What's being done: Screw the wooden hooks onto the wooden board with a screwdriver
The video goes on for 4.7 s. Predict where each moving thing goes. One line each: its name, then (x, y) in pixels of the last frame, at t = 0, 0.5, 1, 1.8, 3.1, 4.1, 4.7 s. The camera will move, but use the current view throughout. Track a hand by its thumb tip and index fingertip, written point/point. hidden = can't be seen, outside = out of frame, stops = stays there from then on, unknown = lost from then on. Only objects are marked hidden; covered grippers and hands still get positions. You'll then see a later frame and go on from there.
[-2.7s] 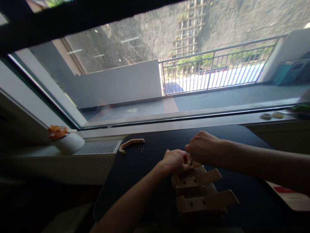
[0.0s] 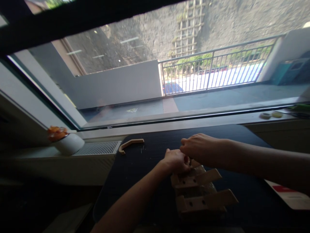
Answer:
stubby black screwdriver: (190, 159) (193, 153) (191, 158) (191, 157) (191, 156) (191, 157) hidden
left hand: (191, 167)/(186, 167) (191, 169)/(186, 165) (191, 168)/(186, 166) (192, 169)/(187, 165) (179, 172)/(178, 162) (192, 168)/(186, 166) (193, 167)/(185, 166)
right hand: (200, 158)/(189, 156) (193, 153)/(191, 151) (191, 150)/(195, 151) (193, 150)/(194, 151) (196, 152)/(195, 154) (192, 150)/(195, 150) (194, 155)/(197, 158)

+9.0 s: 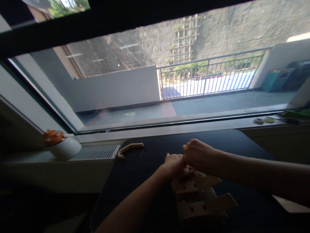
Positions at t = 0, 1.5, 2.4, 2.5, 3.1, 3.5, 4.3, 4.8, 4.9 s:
right hand: (194, 163)/(195, 165) (198, 157)/(191, 161) (199, 153)/(195, 154) (195, 154)/(197, 154) (193, 153)/(196, 153) (199, 154)/(194, 155) (201, 158)/(194, 159) (196, 155)/(200, 156) (195, 154)/(196, 154)

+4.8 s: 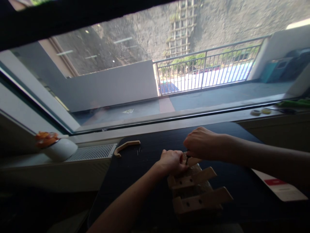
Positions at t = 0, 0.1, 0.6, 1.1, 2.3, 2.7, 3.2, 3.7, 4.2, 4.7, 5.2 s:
stubby black screwdriver: (188, 155) (187, 155) (188, 153) (188, 152) (186, 149) stops
left hand: (188, 167)/(182, 164) (188, 167)/(182, 164) (188, 167)/(182, 165) (190, 170)/(183, 163) (191, 155)/(188, 156) (191, 156)/(190, 156) (190, 156)/(190, 157) (191, 157)/(191, 158) (191, 156)/(188, 159) (190, 158)/(190, 160) (189, 158)/(191, 159)
right hand: (190, 150)/(195, 151) (190, 150)/(191, 150) (188, 149)/(193, 149) (191, 147)/(193, 149) (190, 145)/(188, 150) (188, 146)/(190, 149) (190, 146)/(191, 151) (189, 147)/(192, 150) (190, 146)/(192, 151) (189, 149)/(191, 153) (187, 150)/(189, 153)

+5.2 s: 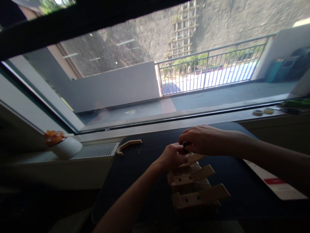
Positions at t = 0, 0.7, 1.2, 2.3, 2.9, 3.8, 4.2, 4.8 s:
right hand: (186, 148)/(187, 151) (187, 148)/(187, 151) (187, 146)/(190, 149) (189, 146)/(190, 151) (191, 146)/(192, 151) (185, 146)/(184, 149) (186, 146)/(181, 147) (184, 145)/(179, 143)

